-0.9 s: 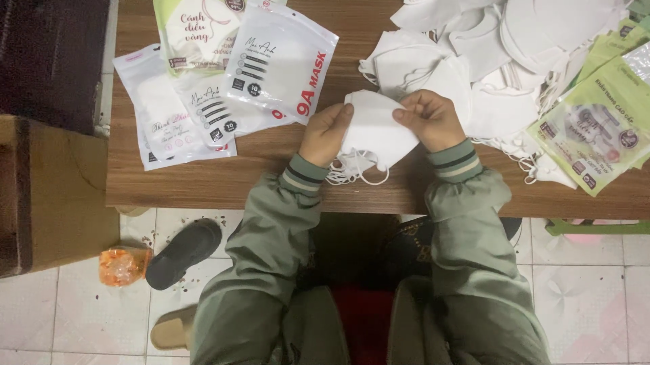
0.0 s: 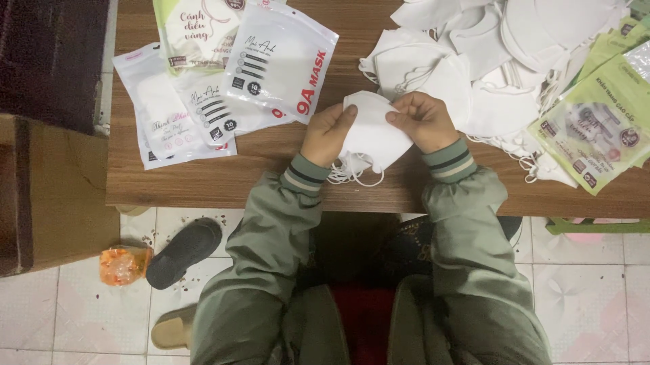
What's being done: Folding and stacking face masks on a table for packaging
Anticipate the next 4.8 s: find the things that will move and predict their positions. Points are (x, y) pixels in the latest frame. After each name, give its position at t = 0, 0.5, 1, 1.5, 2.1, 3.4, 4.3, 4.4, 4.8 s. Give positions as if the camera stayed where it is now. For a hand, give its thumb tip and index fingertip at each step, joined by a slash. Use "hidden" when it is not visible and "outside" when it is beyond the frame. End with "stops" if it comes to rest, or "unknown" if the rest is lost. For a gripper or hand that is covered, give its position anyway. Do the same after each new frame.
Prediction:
white folded face mask: (447, 83) (447, 83) (443, 88) (444, 90) (446, 92) (371, 132) stops
left hand: (353, 106)/(362, 111) (342, 103)/(349, 107) (343, 101)/(350, 104) (347, 101)/(354, 103) (343, 105)/(351, 109) (348, 100)/(356, 109) (352, 119)/(362, 103) stops
right hand: (388, 115)/(392, 109) (445, 97)/(456, 84) (441, 107)/(465, 88) (442, 105)/(468, 88) (467, 97)/(474, 89) (382, 110)/(386, 106) (390, 105)/(396, 97) (416, 93)/(420, 86) (447, 103)/(472, 83)

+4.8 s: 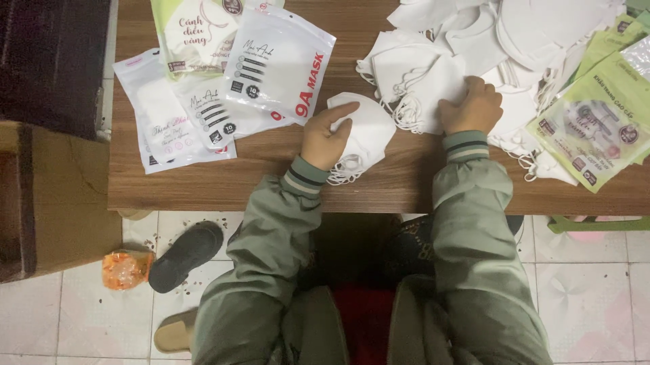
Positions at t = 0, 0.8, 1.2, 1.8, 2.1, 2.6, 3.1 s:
white folded face mask: (441, 89) (370, 137) (365, 131) (367, 132) (366, 131) (354, 128) hidden
white folded face mask: hidden (439, 88) (439, 88) (435, 93) (435, 94) (394, 131) (370, 141)
left hand: (350, 121)/(357, 105) (355, 109)/(354, 104) (348, 107)/(351, 107) (348, 105)/(352, 111) (346, 108)/(350, 113) (344, 108)/(346, 115) (354, 113)/(358, 117)
right hand: (445, 103)/(469, 82) (377, 121)/(379, 114) (436, 95)/(444, 83) (441, 105)/(465, 81) (454, 87)/(459, 82) (402, 106)/(408, 96) (374, 120)/(379, 117)

